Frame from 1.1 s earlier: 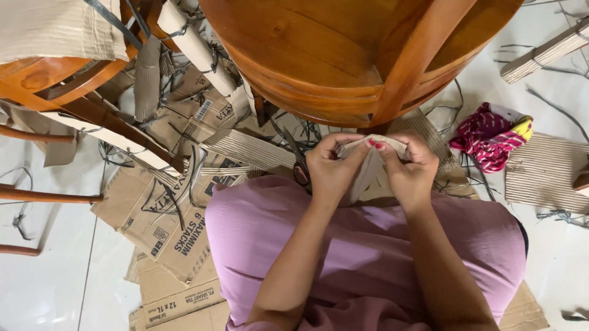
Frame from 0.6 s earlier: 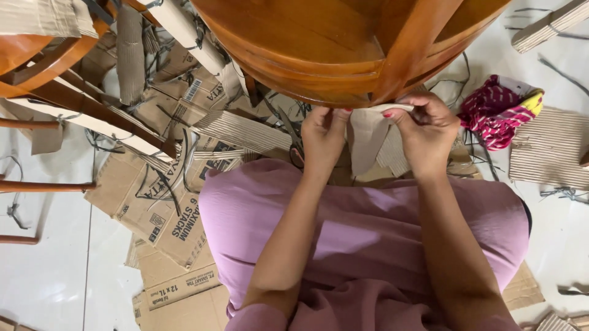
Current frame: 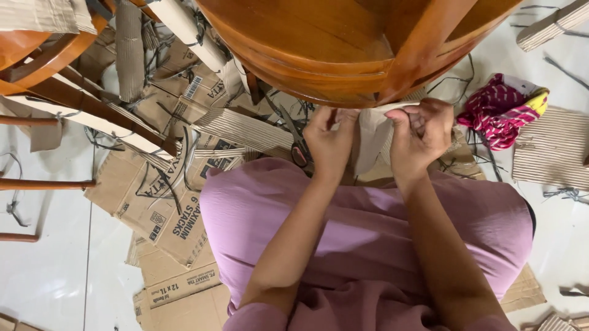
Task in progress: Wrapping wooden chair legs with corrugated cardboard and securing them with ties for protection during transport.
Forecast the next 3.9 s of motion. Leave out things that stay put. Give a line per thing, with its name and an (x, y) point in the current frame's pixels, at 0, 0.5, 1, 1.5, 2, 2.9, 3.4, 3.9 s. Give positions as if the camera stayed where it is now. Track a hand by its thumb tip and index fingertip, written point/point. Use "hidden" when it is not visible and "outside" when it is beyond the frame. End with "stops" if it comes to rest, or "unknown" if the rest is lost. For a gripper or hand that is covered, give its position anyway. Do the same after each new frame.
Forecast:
dark plastic tie string: hidden hidden hidden hidden (328, 127) (333, 130) (341, 113) (335, 149)
left hand: (352, 108)/(346, 101) (375, 143)/(363, 107) (366, 142)/(359, 110) (372, 161)/(353, 137) (334, 132)/(332, 146) (334, 126)/(329, 118) (351, 107)/(360, 100) (344, 134)/(346, 136)
right hand: (392, 104)/(410, 109) (381, 125)/(408, 104) (370, 119)/(407, 87) (366, 103)/(407, 79) (366, 102)/(410, 75) (362, 111)/(408, 77) (357, 118)/(394, 77) (356, 118)/(401, 76)

